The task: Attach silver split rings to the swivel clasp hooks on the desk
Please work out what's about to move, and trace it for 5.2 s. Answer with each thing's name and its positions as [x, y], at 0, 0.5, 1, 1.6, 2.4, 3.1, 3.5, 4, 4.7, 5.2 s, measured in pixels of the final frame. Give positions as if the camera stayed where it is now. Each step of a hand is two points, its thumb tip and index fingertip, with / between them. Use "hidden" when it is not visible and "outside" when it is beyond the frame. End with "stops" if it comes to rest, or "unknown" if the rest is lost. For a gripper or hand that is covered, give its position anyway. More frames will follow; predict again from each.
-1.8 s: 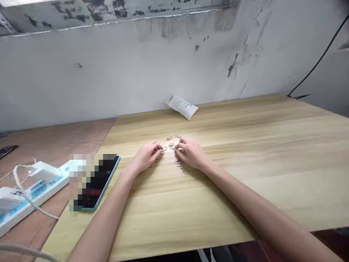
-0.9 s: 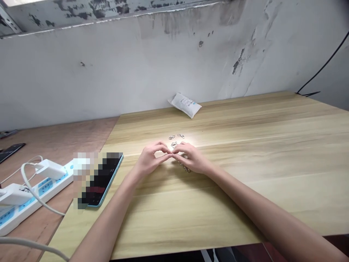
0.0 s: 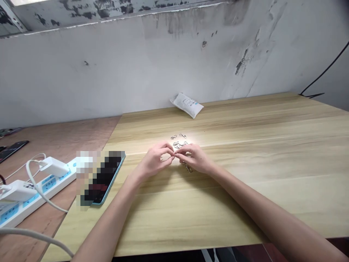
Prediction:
silver swivel clasp: [174, 154] [174, 155] [173, 151] [175, 149] [177, 166] stops
silver split ring: [173, 154] [173, 155] [171, 151] [172, 150] [169, 171] stops
silver swivel clasp: hidden hidden hidden hidden [177, 145] [178, 145] [175, 148] [174, 149] [176, 151] [172, 152]
left hand: [173, 157]/[175, 159] [174, 159]/[175, 161] [170, 150]/[170, 152] [171, 150]/[172, 152] [160, 159]/[159, 162] [176, 141]/[176, 145] [173, 147]/[174, 148] [174, 150]/[173, 154] [172, 154]/[176, 153] [169, 151]/[170, 152]
right hand: [175, 155]/[174, 160] [175, 157]/[173, 162] [177, 152]/[174, 155] [179, 150]/[180, 152] [183, 149]/[179, 149] [180, 147]/[180, 147] [177, 149]/[174, 143] [176, 149]/[175, 151] [177, 150]/[178, 156] [174, 155]/[174, 158]

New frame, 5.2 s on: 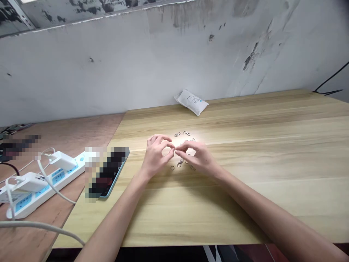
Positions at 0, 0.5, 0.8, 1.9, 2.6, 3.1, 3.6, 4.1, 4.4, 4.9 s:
silver swivel clasp: [176, 149] [177, 149] [179, 149] [184, 153] hidden hidden hidden hidden hidden hidden
silver swivel clasp: hidden hidden hidden hidden hidden [182, 146] [183, 147] [179, 149] [178, 150] [177, 151]
left hand: [172, 148]/[173, 149] [172, 147]/[174, 148] [173, 151]/[174, 153] [166, 153]/[167, 154] [170, 163]/[171, 163] [172, 151]/[173, 152] [172, 149]/[175, 149] [177, 148]/[178, 151] [178, 151]/[178, 153] [177, 152]/[177, 157]
right hand: [177, 152]/[177, 155] [177, 151]/[179, 158] [184, 149]/[180, 151] [185, 153]/[190, 158] [178, 162]/[182, 163] [186, 146]/[185, 146] [184, 144]/[184, 148] [181, 146]/[180, 150] [182, 148]/[180, 153] [184, 150]/[179, 155]

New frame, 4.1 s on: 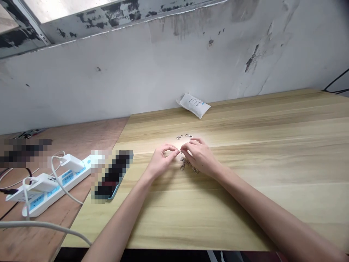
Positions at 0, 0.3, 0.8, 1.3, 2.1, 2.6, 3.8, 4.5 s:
silver swivel clasp: [181, 151] [180, 152] [179, 154] [177, 153] [178, 153] [175, 160] [178, 172] [178, 172]
left hand: [180, 151]/[180, 153] [181, 153]/[180, 156] [180, 154]/[180, 159] [176, 152]/[175, 155] [173, 152]/[173, 155] [173, 152]/[174, 154] [172, 151]/[175, 151] [175, 153]/[176, 154]
right hand: [183, 149]/[183, 153] [185, 150]/[182, 156] [186, 153]/[182, 158] [179, 155]/[176, 151] [179, 153]/[179, 146] [177, 164]/[178, 167] [185, 148]/[183, 151] [178, 157]/[180, 162]

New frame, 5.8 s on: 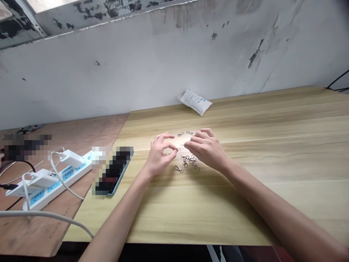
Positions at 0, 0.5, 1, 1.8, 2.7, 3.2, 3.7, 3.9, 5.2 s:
silver swivel clasp: [183, 146] [186, 153] hidden hidden hidden hidden hidden hidden hidden
silver swivel clasp: hidden hidden [198, 143] [192, 149] [183, 148] [180, 149] [179, 152] [179, 151] [180, 160]
left hand: [177, 151]/[178, 154] [161, 154]/[160, 158] [181, 171]/[182, 170] [178, 157]/[179, 159] [179, 149]/[182, 149] [178, 150]/[180, 150] [176, 151]/[178, 153] [175, 151]/[177, 152] [161, 153]/[161, 156]
right hand: [186, 145]/[186, 149] [189, 151]/[188, 155] [201, 140]/[199, 142] [195, 148]/[195, 149] [182, 148]/[182, 151] [181, 150]/[180, 152] [185, 155]/[179, 158] [184, 155]/[179, 158] [184, 158]/[183, 160]

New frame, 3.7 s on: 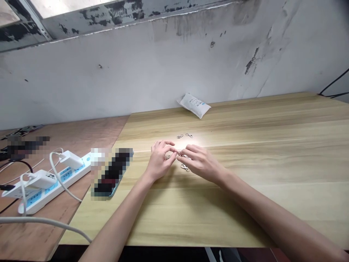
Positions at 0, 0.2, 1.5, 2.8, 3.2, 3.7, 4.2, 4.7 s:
silver swivel clasp: [180, 136] [180, 136] [180, 136] [176, 148] [177, 150] [176, 152] [176, 151] [175, 154]
silver swivel clasp: [178, 154] [178, 152] [179, 162] [176, 168] stops
left hand: [175, 153]/[177, 155] [174, 152]/[176, 154] [160, 155]/[161, 157] [175, 150]/[175, 151] [176, 150]/[178, 152] [175, 150]/[176, 152] stops
right hand: [184, 156]/[179, 159] [184, 157]/[178, 159] [184, 160]/[182, 162] [176, 149]/[177, 153] [179, 150]/[179, 154] [176, 156]/[174, 154] [181, 153]/[176, 152] [180, 161]/[179, 168]

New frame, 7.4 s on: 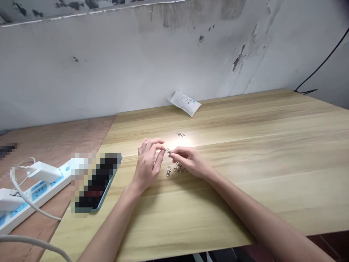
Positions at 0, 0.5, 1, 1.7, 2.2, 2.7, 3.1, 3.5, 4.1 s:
silver swivel clasp: [181, 135] [181, 135] [181, 135] [181, 135] [181, 135] [181, 135] [179, 135] [166, 151] [170, 153]
silver swivel clasp: [169, 151] [165, 157] [167, 151] [178, 144] [182, 152] hidden hidden hidden hidden
silver split ring: [166, 151] [165, 151] [165, 150] [156, 147] [152, 159] hidden hidden hidden hidden
left hand: [162, 151]/[165, 152] [164, 155]/[166, 157] [162, 151]/[164, 151] [152, 149]/[154, 149] [150, 160]/[153, 157] [166, 164]/[162, 146] [170, 162]/[164, 145] [165, 153]/[165, 147] [169, 155]/[169, 152]
right hand: [171, 155]/[170, 160] [169, 165]/[165, 171] [166, 155]/[164, 155] [180, 145]/[179, 149] [184, 150]/[181, 152] [183, 149]/[181, 151] [181, 137]/[180, 139] [168, 147]/[168, 152] [169, 148]/[171, 156]

